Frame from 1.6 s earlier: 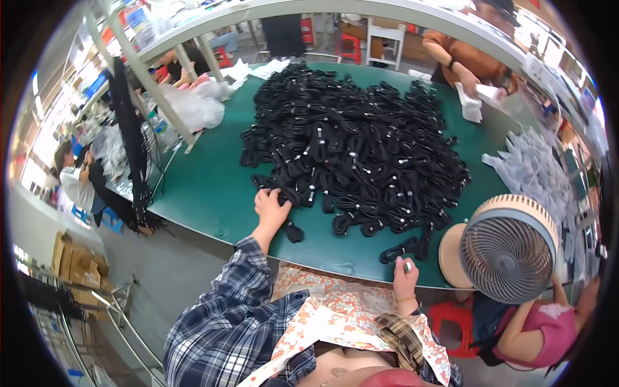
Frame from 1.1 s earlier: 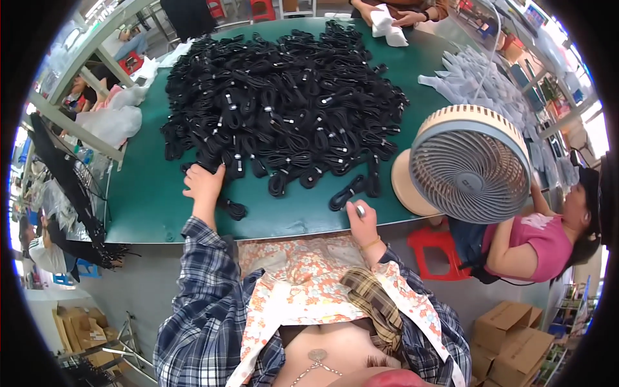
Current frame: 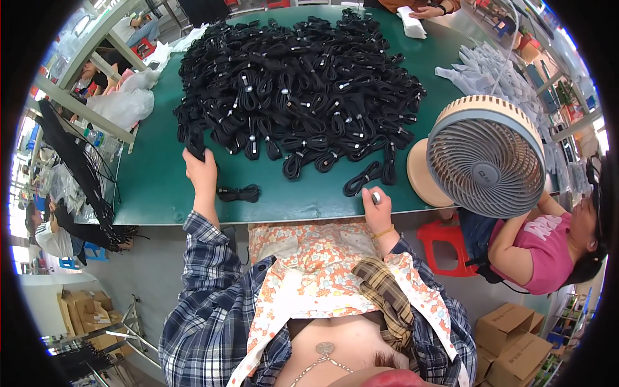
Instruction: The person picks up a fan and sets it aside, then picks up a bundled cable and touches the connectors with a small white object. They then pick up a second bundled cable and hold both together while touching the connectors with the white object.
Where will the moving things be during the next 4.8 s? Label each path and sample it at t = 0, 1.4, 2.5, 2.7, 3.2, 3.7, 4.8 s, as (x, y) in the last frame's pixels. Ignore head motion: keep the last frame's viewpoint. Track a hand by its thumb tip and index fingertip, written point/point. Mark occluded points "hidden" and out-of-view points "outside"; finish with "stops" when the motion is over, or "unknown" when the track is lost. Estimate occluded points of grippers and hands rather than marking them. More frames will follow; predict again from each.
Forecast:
small white and gray tool: (376, 197) (443, 186) (437, 187) (432, 200) (435, 193) (442, 208) (454, 230)
bundled black braided cable: (195, 145) (376, 201) (369, 195) (367, 206) (366, 207) (363, 204) (365, 212)
left hand: (210, 148)/(192, 142) (355, 237)/(351, 163) (332, 202)/(348, 184) (329, 181)/(352, 185) (329, 168)/(365, 180) (330, 168)/(363, 171) (355, 240)/(357, 171)
right hand: (364, 189)/(369, 201) (397, 187)/(414, 158) (394, 198)/(423, 171) (413, 204)/(417, 168) (416, 189)/(402, 181) (414, 202)/(412, 185) (453, 226)/(447, 192)

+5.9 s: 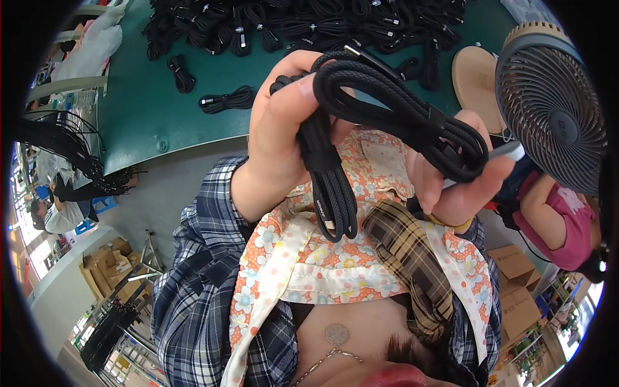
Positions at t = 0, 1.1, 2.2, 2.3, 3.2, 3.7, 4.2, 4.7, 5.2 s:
small white and gray tool: (505, 153) (466, 131) (476, 138) (465, 136) outside (401, 51) (497, 175) (498, 185) (521, 167)
bundled black braided cable: (319, 160) (322, 126) (338, 126) (337, 121) hidden hidden hidden hidden hidden
bundled black braided cable: (404, 114) (362, 75) (373, 81) (362, 77) hidden hidden hidden hidden hidden
bundled black braided cable: (228, 101) (228, 101) (228, 101) (228, 101) (234, 99) (266, 72) (379, 122) (402, 152) (403, 141)
left hand: (301, 87)/(339, 75) (270, 31)/(336, 16) (297, 32)/(357, 23) (298, 35)/(343, 26) (246, 101)/(242, 84) (257, 93)/(253, 65) (372, 165)/(341, 35) (396, 195)/(368, 59) (346, 89)/(384, 102)
right hand: (513, 162)/(442, 140) (422, 126)/(395, 124) (442, 128)/(408, 128) (417, 130)/(397, 123) outside (382, 51)/(372, 47) (441, 173)/(488, 96) (462, 193)/(501, 120) (517, 186)/(473, 89)

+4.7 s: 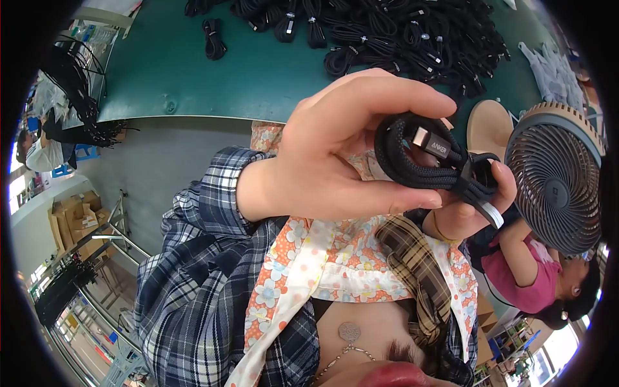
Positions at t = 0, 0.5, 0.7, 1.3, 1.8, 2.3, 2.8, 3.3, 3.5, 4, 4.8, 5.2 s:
small white and gray tool: (488, 213) (510, 202) (514, 205) (427, 145) (463, 68) (438, 91) (443, 108) (486, 166) (501, 185) (503, 182) (488, 184) (515, 182)
bundled black braided cable: (437, 162) (440, 152) (448, 155) (385, 163) hidden hidden hidden hidden hidden hidden hidden hidden
bundled black braided cable: (214, 39) (214, 39) (214, 39) (214, 39) (214, 29) (249, 26) (246, 28) (410, 161) (430, 178) (427, 179) (436, 153) (431, 169)
bundled black braided cable: hidden hidden hidden hidden hidden hidden hidden (444, 147) (453, 169) (457, 169) (467, 136) (463, 165)
left hand: (411, 200)/(433, 85) (409, 101)/(417, 121) (413, 96)/(424, 126) (321, 78)/(333, 84) (234, 27)/(204, 28) (253, 10)/(238, 12) (246, 43)/(237, 31) (377, 183)/(409, 115) (383, 208)/(426, 117) (399, 216)/(426, 118) (440, 118)/(452, 104) (427, 159)/(442, 132)
right hand: (459, 212)/(501, 162) (505, 215)/(485, 133) (507, 215)/(486, 137) (420, 147)/(412, 126) (455, 58)/(448, 45) (424, 86)/(413, 79) (428, 103)/(417, 98) (465, 153)/(447, 108) (480, 174)/(464, 122) (490, 168)/(468, 121) (472, 182)/(478, 107) (493, 169)/(488, 128)

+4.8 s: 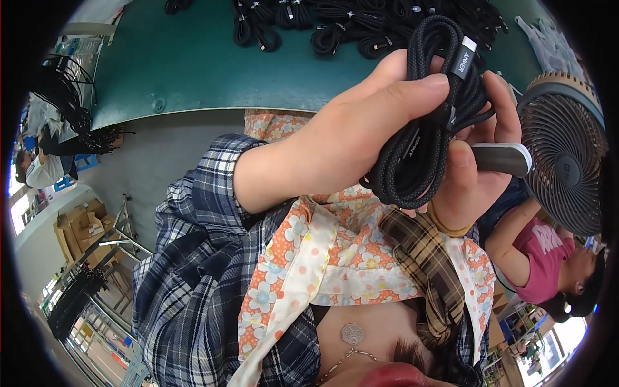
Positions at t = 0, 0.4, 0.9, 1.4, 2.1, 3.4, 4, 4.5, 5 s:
small white and gray tool: (499, 159) (528, 156) (528, 171) (544, 196) (479, 223) (414, 138) (406, 133) (403, 141) (444, 156)
bundled black braided cable: (430, 116) (440, 127) (441, 114) (354, 79) (232, 34) outside hidden hidden hidden
bundled black braided cable: (469, 102) (468, 138) (460, 161) (477, 145) (401, 134) outside hidden hidden hidden
bundled black braided cable: hidden hidden hidden hidden hidden hidden hidden outside (379, 89)
bundled black braided cable: hidden hidden hidden hidden hidden hidden hidden outside (348, 26)
left hand: (435, 80)/(449, 69) (424, 131)/(441, 101) (421, 146)/(443, 105) (370, 80)/(387, 50) (361, 113)/(367, 56) outside outside outside (372, 99)/(403, 22)
right hand: (481, 155)/(479, 70) (502, 141)/(493, 95) (510, 159)/(492, 98) (535, 176)/(524, 120) (422, 208)/(480, 173) (401, 134)/(401, 105) (398, 131)/(396, 112) (391, 136)/(391, 119) (404, 127)/(435, 90)

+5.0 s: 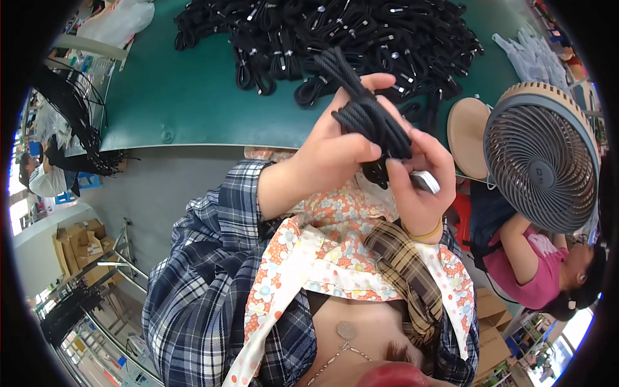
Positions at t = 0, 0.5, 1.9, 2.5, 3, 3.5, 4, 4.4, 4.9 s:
small white and gray tool: (424, 181) (437, 182) (440, 214) (440, 206) (452, 217) (411, 196) (458, 173) (464, 168) (437, 160)
bundled black braided cable: (372, 134) (357, 165) (400, 162) (400, 160) (371, 113) (390, 132) (402, 157) (391, 148) (389, 146)
bundled black braided cable: (350, 85) (384, 115) (436, 122) (426, 115) (381, 82) (395, 101) (398, 123) (399, 115) (392, 117)
left hand: (368, 143)/(390, 78) (339, 126)/(385, 70) (396, 191)/(430, 88) (401, 190)/(419, 89) (383, 153)/(376, 66) (380, 161)/(377, 82) (401, 187)/(411, 110) (405, 177)/(405, 116) (398, 173)/(401, 119)
right hand: (392, 162)/(415, 131) (399, 167)/(406, 150) (383, 235)/(404, 143) (395, 246)/(412, 148) (404, 183)/(437, 148) (381, 170)/(394, 149) (405, 173)/(429, 167) (437, 163)/(435, 159) (448, 159)/(448, 122)

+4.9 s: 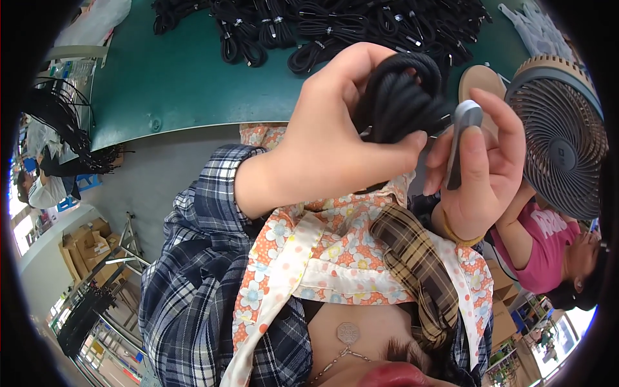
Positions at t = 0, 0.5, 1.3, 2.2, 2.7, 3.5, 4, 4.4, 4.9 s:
small white and gray tool: (464, 131) (448, 116) (467, 133) (430, 162) (474, 140) (481, 142) (459, 138) (478, 145) (474, 146)
bundled black braided cable: (404, 111) (393, 104) (378, 110) (350, 80) (386, 98) (372, 112) (372, 125) (369, 129) (361, 92)
bundled black braided cable: (406, 74) (396, 70) (400, 67) (383, 107) (372, 132) (342, 49) (329, 67) (317, 73) (322, 41)
left hand: (417, 146)/(418, 77) (412, 143)/(410, 75) (410, 124)/(408, 104) (343, 39)/(374, 45) (377, 74)/(382, 23) (395, 145)/(395, 27) (398, 156)/(391, 36) (400, 146)/(376, 35) (381, 97)/(356, 23)
right hand: (479, 130)/(474, 84) (452, 118)/(452, 85) (482, 130)/(477, 93) (373, 160)/(404, 110) (470, 142)/(421, 124) (483, 153)/(427, 138) (462, 136)/(423, 107) (460, 132)/(435, 91) (453, 135)/(447, 88)

